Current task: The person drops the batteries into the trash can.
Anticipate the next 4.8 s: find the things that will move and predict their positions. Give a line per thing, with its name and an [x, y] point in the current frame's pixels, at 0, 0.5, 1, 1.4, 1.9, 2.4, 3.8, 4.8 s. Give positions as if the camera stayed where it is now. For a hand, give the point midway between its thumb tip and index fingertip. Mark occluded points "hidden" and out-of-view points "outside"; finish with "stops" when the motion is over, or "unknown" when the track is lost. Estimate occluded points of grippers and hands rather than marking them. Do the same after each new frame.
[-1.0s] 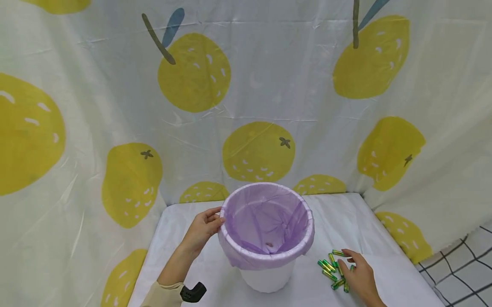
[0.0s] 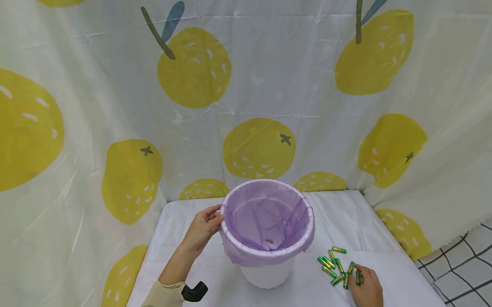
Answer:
green and gold battery: [358, 277] [360, 275] [362, 269] [361, 264] [355, 250] [347, 236] [302, 197] [263, 223]
right hand: [360, 274] [370, 282] [372, 274] [369, 266] [362, 253] [354, 236] [310, 200] [276, 190]

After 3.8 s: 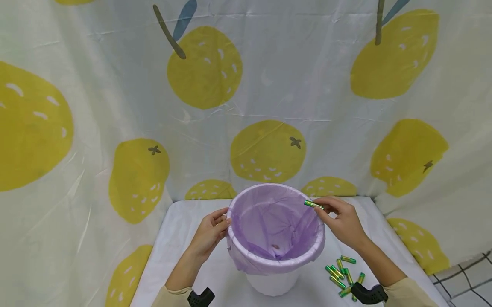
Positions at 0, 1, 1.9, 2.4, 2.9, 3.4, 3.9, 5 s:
green and gold battery: [313, 205] [271, 230] [277, 252] stops
right hand: [321, 209] [286, 197] [301, 202] [312, 205] [321, 207] [331, 213] [337, 223] [350, 256]

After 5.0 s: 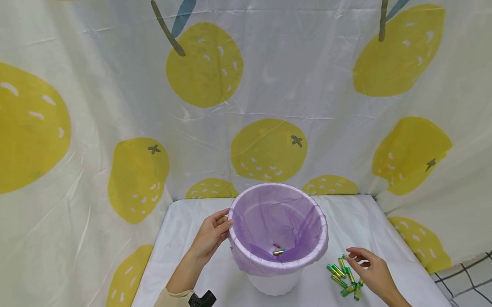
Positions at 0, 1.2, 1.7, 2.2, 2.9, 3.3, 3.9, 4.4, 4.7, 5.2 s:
green and gold battery: [357, 292] [357, 290] [361, 287] [364, 285] [362, 267] [358, 253] [355, 238] [351, 229] [347, 223] [333, 211]
right hand: [352, 255] [362, 289] unknown

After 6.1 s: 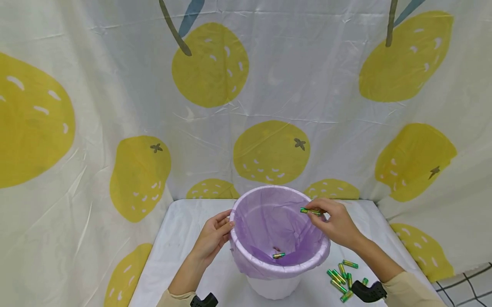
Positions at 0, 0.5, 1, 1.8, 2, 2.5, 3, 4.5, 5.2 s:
green and gold battery: [311, 211] [294, 207] [281, 213] hidden hidden hidden hidden hidden hidden
right hand: [313, 214] [298, 210] [288, 203] [293, 205] [296, 206] [305, 207] [315, 209] [345, 226] [360, 253]

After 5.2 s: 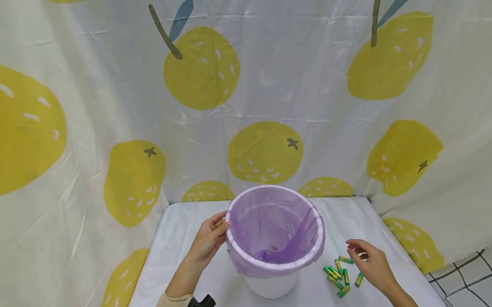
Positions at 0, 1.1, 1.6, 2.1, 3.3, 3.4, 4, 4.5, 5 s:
green and gold battery: [359, 280] [360, 281] [360, 279] [362, 276] [354, 257] [352, 254] [348, 238] [344, 224] [333, 212]
right hand: [353, 248] [364, 281] [369, 286] [371, 282] [360, 258] [359, 255] [355, 239] [352, 227] [342, 215]

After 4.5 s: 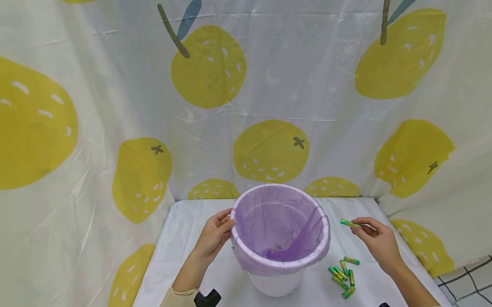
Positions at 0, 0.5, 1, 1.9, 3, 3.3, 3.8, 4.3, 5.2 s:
green and gold battery: [350, 223] [340, 211] [319, 203] hidden hidden hidden hidden hidden hidden
right hand: [358, 227] [348, 215] [329, 206] [304, 196] [322, 200] [328, 202] [337, 208] [344, 216] [352, 234]

